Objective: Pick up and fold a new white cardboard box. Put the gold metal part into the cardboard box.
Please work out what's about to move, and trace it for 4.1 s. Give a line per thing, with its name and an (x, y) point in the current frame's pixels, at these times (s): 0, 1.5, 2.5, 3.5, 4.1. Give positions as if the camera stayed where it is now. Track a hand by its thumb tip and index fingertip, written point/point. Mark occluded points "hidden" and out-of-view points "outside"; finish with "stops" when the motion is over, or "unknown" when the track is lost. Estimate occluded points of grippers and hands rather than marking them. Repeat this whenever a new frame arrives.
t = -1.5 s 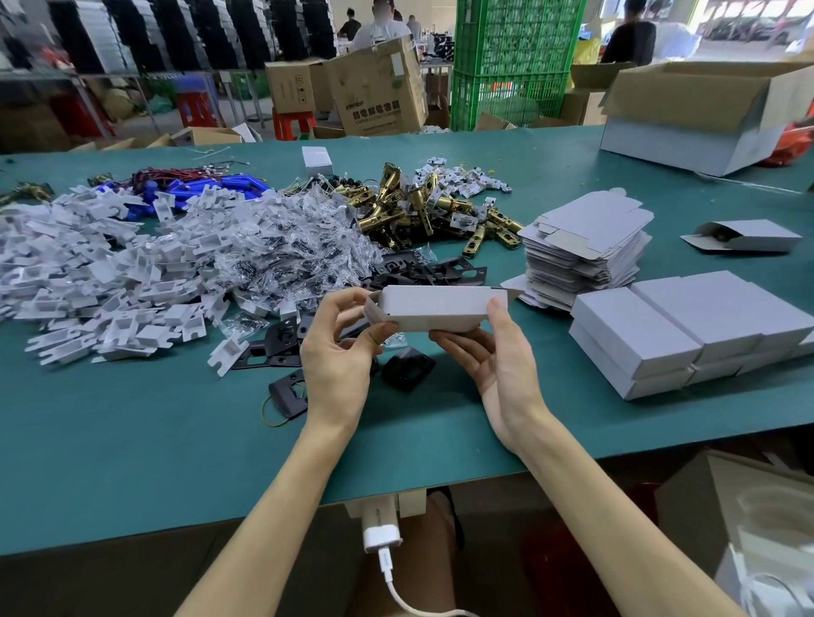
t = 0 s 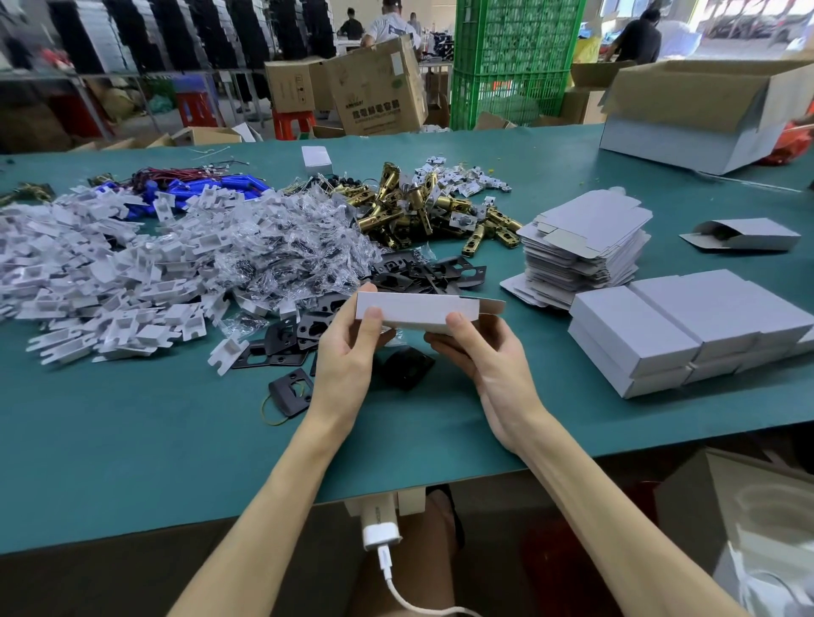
white cardboard box: (420, 310) (380, 313) (391, 305) (395, 301) (437, 308)
gold metal latch: hidden hidden (417, 209) (416, 205) (495, 178)
left hand: (372, 308)/(370, 284) (357, 299)/(362, 316) (384, 307)/(374, 304) (388, 306)/(376, 298) (418, 325)/(409, 318)
right hand: (455, 312)/(450, 308) (430, 302)/(427, 298) (417, 211)/(421, 213) (402, 217)/(414, 227) (481, 159)/(500, 162)

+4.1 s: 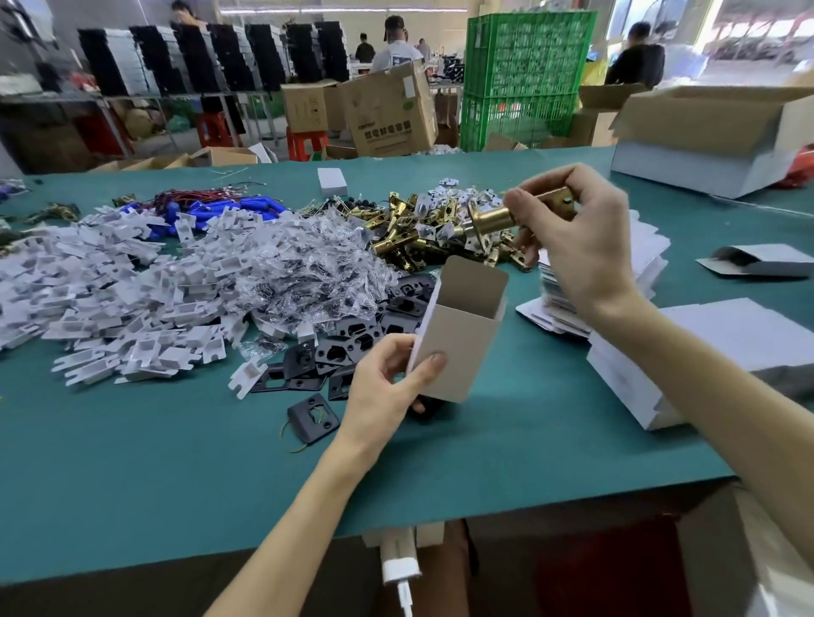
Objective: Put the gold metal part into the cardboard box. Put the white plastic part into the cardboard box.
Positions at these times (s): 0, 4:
white cardboard box: (458, 337) (457, 380)
left hand: (439, 355)/(429, 346) (437, 356)/(423, 318)
right hand: (506, 195)/(523, 197) (391, 289)/(378, 284)

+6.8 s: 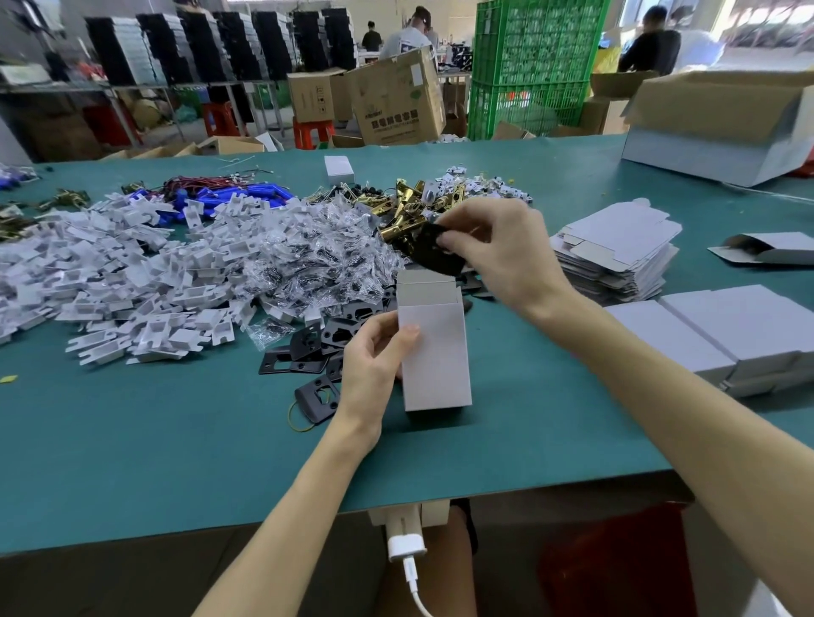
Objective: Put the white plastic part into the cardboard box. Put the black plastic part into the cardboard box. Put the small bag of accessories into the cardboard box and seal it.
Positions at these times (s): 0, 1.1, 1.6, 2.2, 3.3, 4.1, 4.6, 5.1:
small clear accessory bag: hidden hidden hidden (339, 271) (458, 294) (443, 300) hidden hidden
left hand: (411, 325)/(411, 315) (418, 325)/(413, 311) (412, 343)/(413, 339) (425, 332)/(422, 325) (423, 326)/(419, 314) (421, 325)/(421, 299) (423, 327)/(421, 297) (426, 329)/(426, 310)
right hand: (449, 236)/(438, 226) (436, 281)/(432, 297) (359, 275)/(349, 282) (352, 278)/(351, 272) (447, 271)/(451, 285) (455, 314)/(442, 295) (447, 309)/(440, 317) (454, 313)/(454, 309)

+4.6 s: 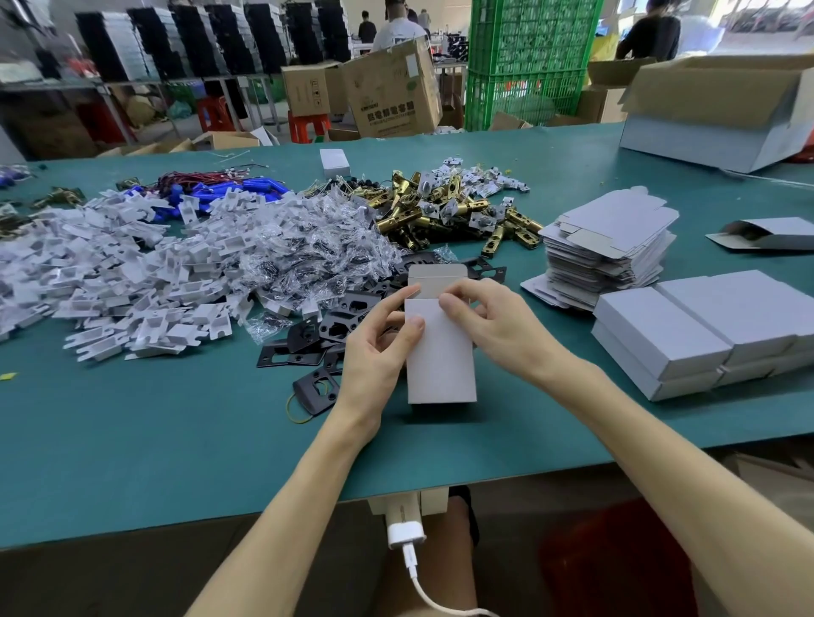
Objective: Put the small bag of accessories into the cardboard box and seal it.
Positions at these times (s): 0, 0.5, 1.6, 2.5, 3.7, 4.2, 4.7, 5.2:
white cardboard box: (440, 347) (440, 348) (451, 378) (447, 385) (458, 391) (464, 384) stops
left hand: (419, 317)/(417, 288) (422, 319)/(422, 300) (417, 311)/(426, 309) (421, 324)/(414, 336) (431, 328)/(411, 345) (438, 336)/(438, 333) (426, 331)/(430, 328) (425, 333)/(425, 335)
right hand: (443, 299)/(436, 307) (450, 303)/(450, 299) (449, 325)/(457, 315) (436, 346)/(436, 319) (444, 340)/(459, 343) (456, 331)/(456, 323) (462, 328)/(464, 323) (460, 329)/(465, 328)

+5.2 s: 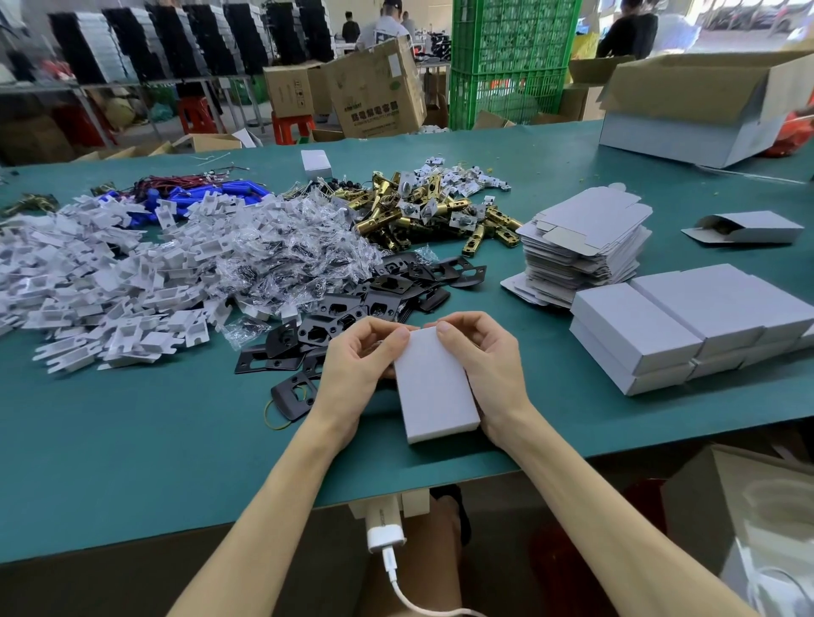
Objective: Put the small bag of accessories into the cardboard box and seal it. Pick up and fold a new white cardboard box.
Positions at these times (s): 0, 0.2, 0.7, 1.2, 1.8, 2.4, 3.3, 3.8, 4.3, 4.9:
white cardboard box: (435, 383) (430, 385) (439, 377) (443, 376) (646, 313) (635, 309) stops
white cardboard box: (589, 218) (589, 218) (589, 218) (589, 218) (589, 218) (587, 216) (360, 299) (342, 300) (363, 303) (360, 304)
left hand: (402, 334)/(404, 337) (401, 334)/(403, 334) (400, 334)/(409, 326) (417, 346)/(411, 340) (407, 342)/(414, 343) (406, 344)/(413, 349) (329, 290)/(395, 305) (333, 295)/(373, 280) (372, 314)/(395, 288) (382, 336)/(404, 290)
right hand: (438, 329)/(443, 329) (436, 329)/(440, 331) (443, 321)/(444, 323) (413, 383)/(451, 313) (600, 311)/(617, 282) (543, 252)/(573, 249) (427, 345)/(384, 324) (390, 354)/(381, 332) (400, 362)/(389, 341) (404, 366)/(391, 347)

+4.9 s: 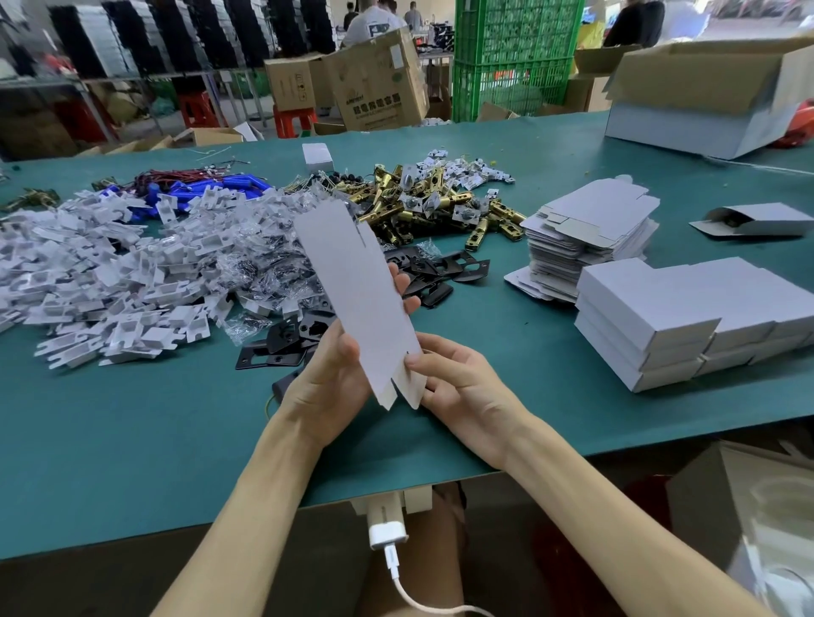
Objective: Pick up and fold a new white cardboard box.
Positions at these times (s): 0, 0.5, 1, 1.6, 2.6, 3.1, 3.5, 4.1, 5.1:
white cardboard box: (361, 299) (365, 300) (360, 298) (372, 314) (408, 335) (412, 342) (417, 340) (421, 352) (430, 381)
right hand: (406, 362)/(393, 343) (412, 351)/(396, 336) (404, 361)/(389, 339) (400, 358)/(389, 341) (436, 326)/(424, 360) (435, 327)/(423, 312) (427, 319)/(431, 276) (440, 319)/(443, 293) (434, 330)/(418, 324)

